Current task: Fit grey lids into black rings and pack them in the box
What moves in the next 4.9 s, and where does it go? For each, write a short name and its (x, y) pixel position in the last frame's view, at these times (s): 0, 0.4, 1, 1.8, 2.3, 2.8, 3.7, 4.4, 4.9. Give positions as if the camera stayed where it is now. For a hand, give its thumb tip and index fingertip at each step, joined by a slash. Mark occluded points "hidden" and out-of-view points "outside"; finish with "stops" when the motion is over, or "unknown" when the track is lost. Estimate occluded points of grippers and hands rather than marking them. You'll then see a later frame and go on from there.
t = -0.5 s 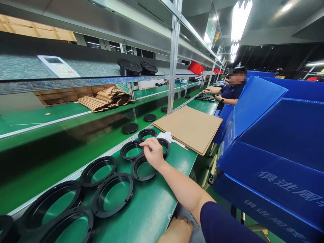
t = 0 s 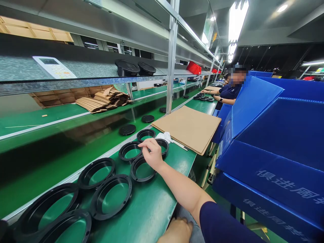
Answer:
dark grey round vent lid: (127, 130) (127, 130) (127, 130) (127, 130) (127, 130) (109, 137) outside outside outside
right hand: (145, 146)/(138, 149) (145, 147)/(138, 149) (145, 149)/(139, 151) (140, 152)/(136, 154) unknown

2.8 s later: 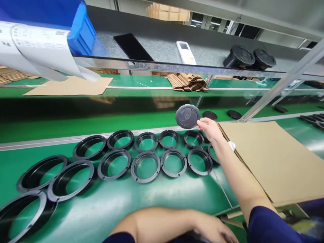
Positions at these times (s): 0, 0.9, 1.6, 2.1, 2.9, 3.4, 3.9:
dark grey round vent lid: (188, 117) (166, 190) (167, 199) (166, 202) (157, 204) (173, 199) (189, 195)
left hand: outside (136, 208)/(167, 174) (149, 187)/(170, 186) (147, 187)/(169, 189) (138, 188)/(159, 186) unknown
right hand: (193, 121)/(198, 123) (181, 212)/(183, 211) (180, 197)/(175, 185) (177, 206)/(166, 197) (175, 216)/(162, 196) unknown

